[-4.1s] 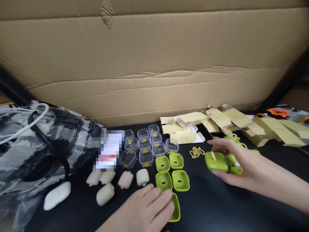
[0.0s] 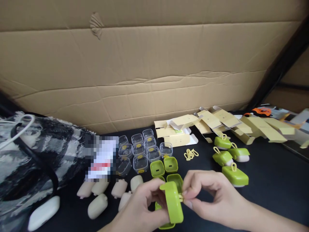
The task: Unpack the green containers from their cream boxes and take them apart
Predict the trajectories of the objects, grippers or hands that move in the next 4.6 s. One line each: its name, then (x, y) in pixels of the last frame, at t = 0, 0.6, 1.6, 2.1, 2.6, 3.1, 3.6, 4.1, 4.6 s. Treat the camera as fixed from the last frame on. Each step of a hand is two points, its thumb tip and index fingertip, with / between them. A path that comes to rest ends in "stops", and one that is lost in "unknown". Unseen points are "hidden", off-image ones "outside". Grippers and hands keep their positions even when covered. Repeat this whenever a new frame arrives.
green container shell: (173, 202) (175, 206) (182, 208) (183, 210) stops
green container shell: (235, 176) (235, 176) (235, 176) (235, 176) (235, 176) (235, 183) (174, 197) (175, 223) (168, 217)
cream insert: (238, 185) (238, 185) (238, 185) (238, 185) (238, 185) (228, 190) (162, 203) (162, 221) outside
yellow loop strap: (182, 197) (184, 202) (166, 188) (185, 164) hidden hidden hidden hidden hidden
yellow loop strap: (234, 167) (234, 167) (234, 167) (236, 170) (238, 173) (240, 177) (180, 190) hidden hidden
left hand: (180, 217)/(178, 202) (175, 207)/(180, 205) (163, 189)/(162, 192) (168, 200)/(172, 190) (163, 193)/(168, 189) (167, 192)/(171, 192) (167, 190)/(179, 202) outside/(186, 193) (185, 226)/(188, 194)
right hand: (186, 202)/(191, 206) (184, 230)/(170, 188) (191, 224)/(188, 214) (192, 167)/(190, 171) (208, 147)/(205, 148) (227, 177)/(236, 172) (176, 217)/(168, 183) outside/(157, 209) outside/(153, 224)

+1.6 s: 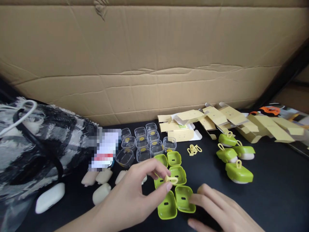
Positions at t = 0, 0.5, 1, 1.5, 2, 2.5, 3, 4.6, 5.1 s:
green container shell: (239, 173) (239, 173) (239, 173) (239, 179) (180, 190) (181, 214) (173, 208) (218, 192) (192, 189)
cream insert: (239, 182) (239, 182) (239, 182) (231, 185) (170, 192) (170, 209) (173, 222) hidden (105, 208)
yellow loop strap: (171, 180) (190, 159) hidden hidden hidden hidden hidden hidden hidden
yellow loop strap: (239, 164) (241, 167) (243, 170) (246, 173) (188, 183) hidden hidden (217, 187) (206, 188)
left hand: (168, 181)/(167, 184) (173, 191)/(177, 182) (168, 185)/(173, 182) (173, 184)/(176, 184) (176, 183)/(185, 194) outside/(191, 186) (191, 218)/(193, 187) unknown
right hand: (194, 215)/(190, 205) (198, 162)/(195, 165) (213, 143)/(210, 144) (232, 173)/(241, 169) (181, 208)/(175, 175) (182, 227)/(164, 200) outside/(159, 214) (217, 210)/(200, 172) (195, 199)/(196, 176)

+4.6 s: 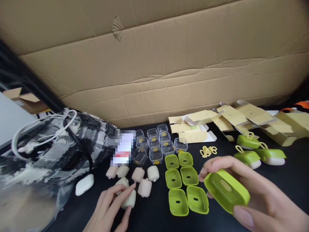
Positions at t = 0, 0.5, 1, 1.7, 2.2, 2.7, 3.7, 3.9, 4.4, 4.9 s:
green container shell: (227, 191) (200, 186) (188, 180) (188, 192) (205, 163) (198, 161) stops
green container shell: (247, 159) (247, 159) (247, 159) (247, 159) (247, 159) (247, 159) (244, 159) (231, 163) (186, 195) (190, 208)
pale pink insert: (255, 164) (255, 164) (255, 164) (255, 164) (255, 164) (255, 164) (228, 167) (223, 167) (178, 191) (183, 212)
yellow loop strap: (225, 186) (214, 186) (199, 178) (199, 195) (183, 176) (189, 183) hidden hidden hidden hidden
right hand: (226, 208)/(209, 172) (204, 196)/(203, 173) (202, 189)/(198, 177) (200, 206)/(185, 173) (219, 173)/(213, 170) (198, 189)/(197, 183) (241, 163)/(240, 155) (228, 171)/(229, 150) (191, 209)/(178, 181) (202, 231)/(181, 196)

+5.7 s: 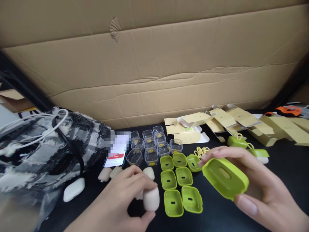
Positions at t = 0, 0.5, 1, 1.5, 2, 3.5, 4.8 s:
green container shell: (225, 179) (203, 180) (185, 180) (182, 189) (207, 183) (198, 179) (198, 179)
green container with loop and insert: (238, 142) (238, 142) (238, 142) (238, 142) (238, 142) (237, 142) (185, 195)
pale pink insert: (151, 199) (156, 187) stops
yellow loop strap: (225, 173) (214, 175) (194, 175) (190, 185) (181, 175) hidden hidden
left hand: (144, 207)/(154, 193) (175, 191)/(180, 188) (187, 187)/(188, 179) (184, 193)/(184, 189) (180, 181)/(178, 183) (176, 182)/(183, 182) (190, 197)/(192, 185)
right hand: (237, 192)/(212, 158) (197, 195)/(198, 164) (195, 180)/(189, 174) (190, 189)/(194, 196) (213, 199)/(205, 180) (225, 140)/(226, 141) (193, 214)/(178, 179)

